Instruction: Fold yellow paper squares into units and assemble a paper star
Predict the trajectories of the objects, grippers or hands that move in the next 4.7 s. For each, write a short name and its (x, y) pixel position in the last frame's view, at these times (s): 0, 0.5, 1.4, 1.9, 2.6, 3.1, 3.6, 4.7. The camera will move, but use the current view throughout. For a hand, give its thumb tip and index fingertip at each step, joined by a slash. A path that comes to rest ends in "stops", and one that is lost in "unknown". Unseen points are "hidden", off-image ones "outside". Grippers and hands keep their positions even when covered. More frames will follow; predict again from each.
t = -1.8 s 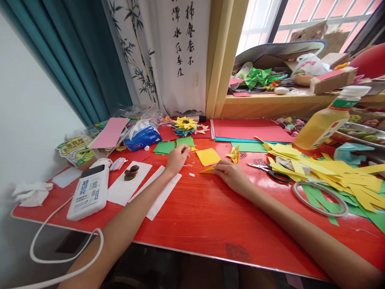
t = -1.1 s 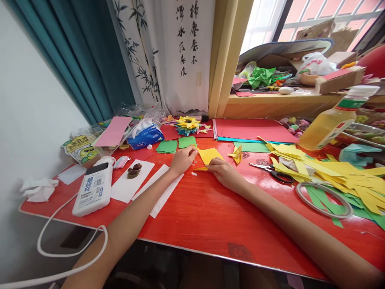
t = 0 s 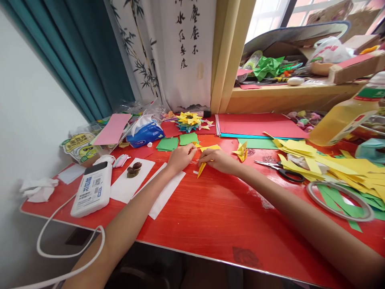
folded yellow paper unit: (202, 169) (202, 169) (193, 179) (205, 177) (228, 172) (231, 175) (223, 190) (212, 200)
right hand: (206, 160)/(197, 167) (207, 160)/(198, 167) (199, 168)/(193, 179) (210, 169)/(207, 179) (234, 174)/(233, 174) (227, 171)/(235, 178) (217, 180)/(230, 190) (207, 189)/(219, 199)

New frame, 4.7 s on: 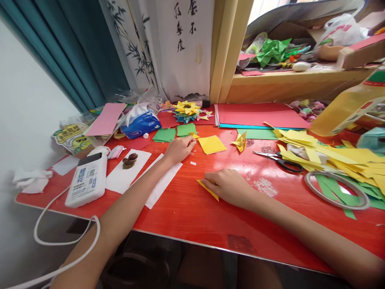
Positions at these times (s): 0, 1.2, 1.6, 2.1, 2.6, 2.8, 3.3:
folded yellow paper unit: (209, 190) (219, 182) stops
right hand: (204, 179)/(216, 189) (213, 173)/(227, 181) stops

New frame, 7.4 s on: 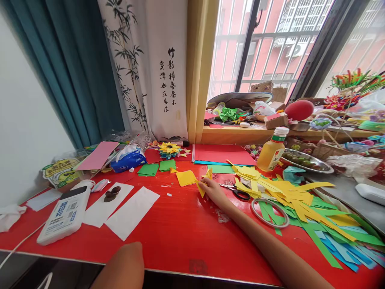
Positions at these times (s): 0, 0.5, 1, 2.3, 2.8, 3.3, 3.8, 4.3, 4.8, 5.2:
folded yellow paper unit: (201, 188) (202, 188) (199, 185) (189, 173) (188, 174) (184, 171) (191, 184) (193, 182) (192, 188) (191, 181)
right hand: (201, 182)/(201, 188) (202, 183)/(199, 183) (199, 194)/(192, 178) (188, 202)/(182, 174) unknown

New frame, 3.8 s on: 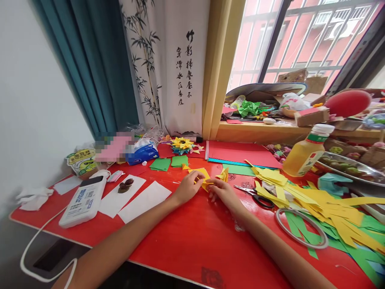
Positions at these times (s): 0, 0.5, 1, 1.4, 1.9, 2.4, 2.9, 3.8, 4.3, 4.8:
right hand: (210, 187)/(206, 183) (214, 178)/(212, 175) (210, 184)/(210, 173) (210, 183)/(208, 183) (215, 181)/(214, 180) (217, 180)/(214, 177) (216, 180)/(214, 179) (213, 183)/(214, 185) (212, 183)/(212, 183) (212, 182)/(211, 187)

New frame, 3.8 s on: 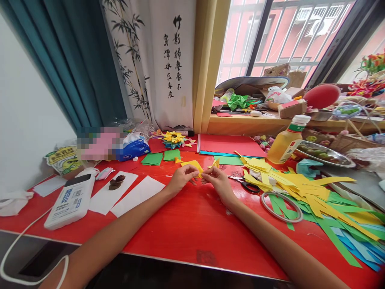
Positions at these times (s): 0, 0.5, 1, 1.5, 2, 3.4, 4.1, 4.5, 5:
left hand: (199, 172)/(199, 173) (199, 173)/(197, 172) (198, 174)/(198, 168) (200, 176)/(201, 170) (199, 174)/(201, 167) (196, 168)/(197, 176) (197, 171)/(198, 177) (198, 173)/(198, 178) (200, 175)/(197, 182)
right hand: (205, 173)/(205, 175) (204, 173)/(204, 173) (204, 173)/(203, 177) (207, 170)/(205, 175) (205, 172)/(202, 175) (200, 177)/(198, 181) (200, 176)/(199, 183) (200, 179)/(200, 187) (199, 181)/(200, 189)

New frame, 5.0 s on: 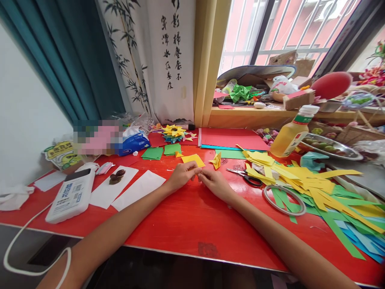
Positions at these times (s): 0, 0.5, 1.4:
folded yellow paper unit: (201, 169) (202, 166) (224, 150)
left hand: (201, 169)/(199, 176) (199, 166)/(196, 172) (192, 168)/(191, 161)
right hand: (200, 175)/(201, 183) (205, 167)/(205, 175) (229, 151)/(228, 159)

